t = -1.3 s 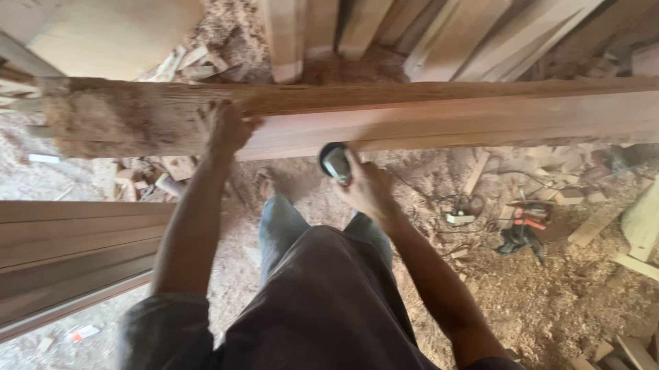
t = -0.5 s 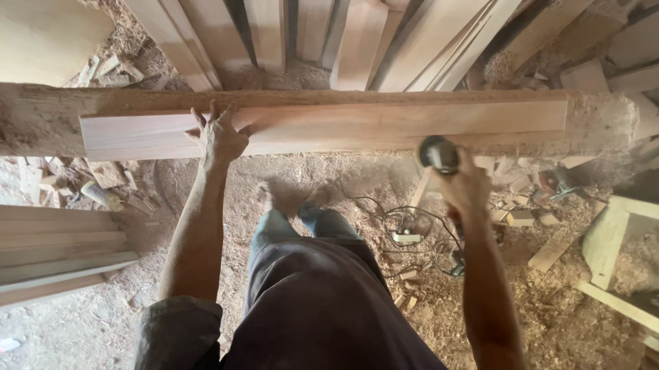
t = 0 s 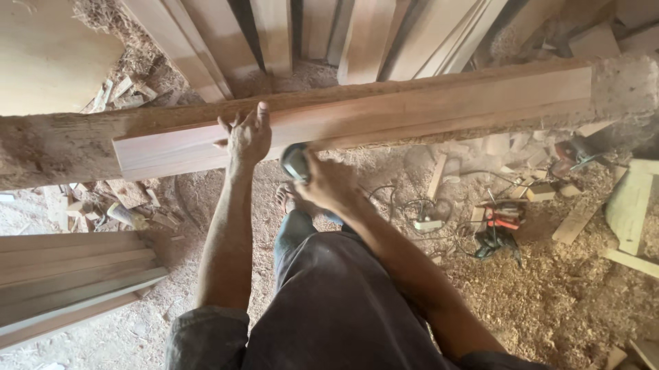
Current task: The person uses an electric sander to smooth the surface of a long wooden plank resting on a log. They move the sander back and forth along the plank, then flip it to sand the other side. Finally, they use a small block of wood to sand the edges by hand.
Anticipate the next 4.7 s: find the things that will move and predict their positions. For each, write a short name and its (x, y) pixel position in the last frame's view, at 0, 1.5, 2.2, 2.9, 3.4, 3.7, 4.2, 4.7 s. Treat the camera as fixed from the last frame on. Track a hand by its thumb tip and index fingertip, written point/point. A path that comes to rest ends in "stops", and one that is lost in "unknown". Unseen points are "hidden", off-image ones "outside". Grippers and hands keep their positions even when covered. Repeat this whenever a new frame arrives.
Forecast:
red electric disc sander: (299, 165) (527, 137) (517, 147) (559, 131) (425, 106) (482, 102) (600, 96) (541, 84)
long smooth wooden plank: (355, 119) (383, 119) (371, 99) (366, 98) (350, 105) (359, 110) (379, 111) (378, 109)
left hand: (259, 108)/(259, 108) (383, 116)/(348, 95) (382, 137)/(394, 72) (367, 115)/(384, 80) (320, 117)/(312, 91) (315, 117)/(306, 95) (323, 120)/(310, 99) (324, 118)/(306, 98)
right hand: (297, 175)/(301, 150) (524, 153)/(537, 122) (504, 155)/(521, 143) (546, 134)/(568, 114) (414, 125)/(428, 80) (481, 120)/(491, 84) (582, 111)/(612, 80) (528, 102)/(554, 70)

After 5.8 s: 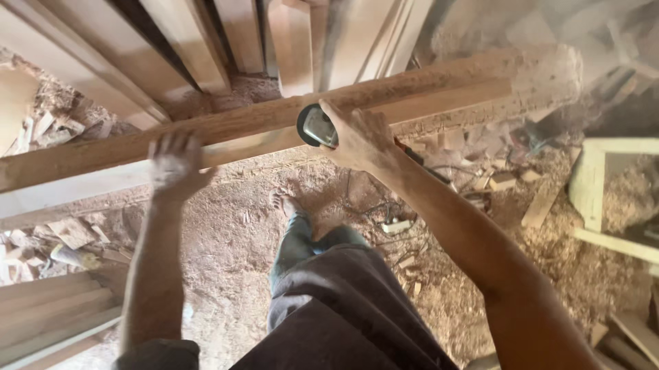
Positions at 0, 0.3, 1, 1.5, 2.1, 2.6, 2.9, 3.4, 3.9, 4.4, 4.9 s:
red electric disc sander: (322, 127) (410, 106) (327, 121) (238, 145) (214, 156) (344, 130) (283, 140) (123, 184) (52, 207) outside (27, 216)
long smooth wooden plank: (252, 147) (255, 142) (241, 141) (244, 142) (261, 138) (264, 138) (265, 138) (250, 143) (235, 152) (223, 154) (229, 156)
left hand: (218, 168)/(198, 135) (179, 180)/(152, 153) (188, 174)/(159, 148) (114, 188)/(85, 163) (89, 208)/(38, 195) (86, 216)/(37, 207) (85, 213)/(31, 194) (69, 222)/(11, 195) (67, 219)/(28, 198) (50, 219)/(23, 201) (46, 228)/(16, 200)
right hand: (318, 156)/(329, 103) (406, 129)/(419, 92) (326, 146)/(339, 100) (240, 168)/(244, 118) (219, 178)/(222, 139) (333, 152)/(353, 113) (276, 164)/(297, 123) (132, 204)/(129, 158) (68, 228)/(59, 180) (10, 242)/outside (38, 236)/(37, 195)

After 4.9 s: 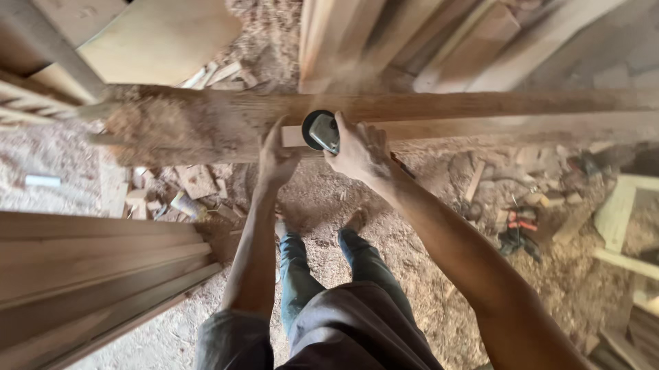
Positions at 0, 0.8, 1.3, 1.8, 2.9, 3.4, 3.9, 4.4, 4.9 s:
red electric disc sander: (325, 134) (410, 132) (472, 127) (452, 259) (493, 295) (519, 281) (544, 269) (548, 268) (554, 260)
long smooth wooden plank: (463, 128) (481, 131) (445, 128) (465, 120) (465, 120) (463, 161) (471, 153) (476, 121) (434, 149)
left hand: (298, 151)/(286, 116) (285, 129)/(281, 128) (275, 126)/(269, 123) (384, 208)/(374, 197) (520, 76)/(515, 69) (496, 189)/(512, 144) (503, 169)/(533, 135) (512, 144)/(518, 97) (463, 165)/(464, 137)
right hand: (331, 154)/(342, 116) (407, 156)/(427, 127) (458, 144)/(489, 121) (477, 240)/(465, 241) (518, 297)/(510, 287) (540, 288)/(536, 280) (569, 275)/(566, 270) (571, 271)/(566, 268) (576, 259)/(571, 257)

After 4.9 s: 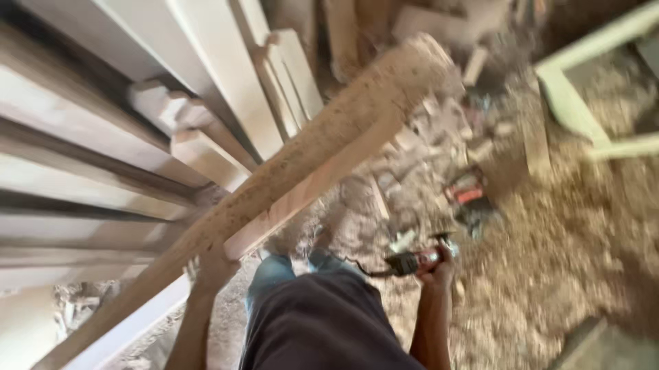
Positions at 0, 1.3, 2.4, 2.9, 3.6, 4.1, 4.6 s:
red electric disc sander: (422, 259) (391, 92) hidden hidden hidden hidden hidden
long smooth wooden plank: (235, 245) (100, 358) stops
left hand: (237, 263)/(219, 238) (281, 298)/(253, 296) outside outside outside outside outside
right hand: (444, 239)/(437, 242) (395, 106)/(396, 99) (302, 163)/(304, 157) (92, 320)/(87, 314) outside outside outside

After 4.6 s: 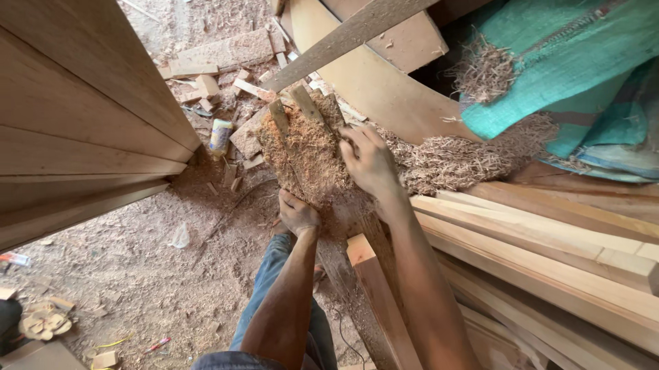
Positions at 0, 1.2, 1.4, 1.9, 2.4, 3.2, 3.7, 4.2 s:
long smooth wooden plank: (384, 306) (384, 306) (384, 306) (384, 306) (384, 306) (384, 306) (384, 306) outside
small clump of sawdust: hidden hidden hidden (364, 154) (443, 314) outside outside outside
left hand: (284, 190)/(284, 190) (281, 183)/(285, 183) (278, 182)/(288, 190) (290, 182)/(297, 184) (313, 190)/(310, 187) outside outside outside
right hand: (347, 144)/(344, 134) (357, 152)/(329, 119) (351, 153)/(336, 129) (375, 160)/(364, 149) (440, 322)/(443, 315) outside outside outside

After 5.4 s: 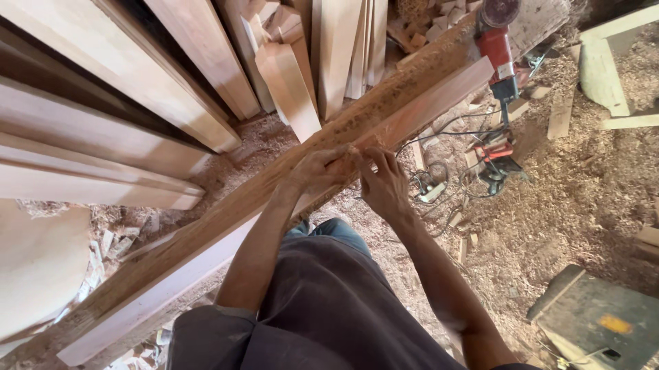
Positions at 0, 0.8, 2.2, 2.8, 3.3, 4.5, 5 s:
right hand: (363, 172)/(354, 151) (357, 182)/(348, 152) (343, 152)/(348, 154) (367, 164)/(364, 151) (350, 185)/(347, 164) (348, 180)/(347, 155) (347, 178)/(346, 155)

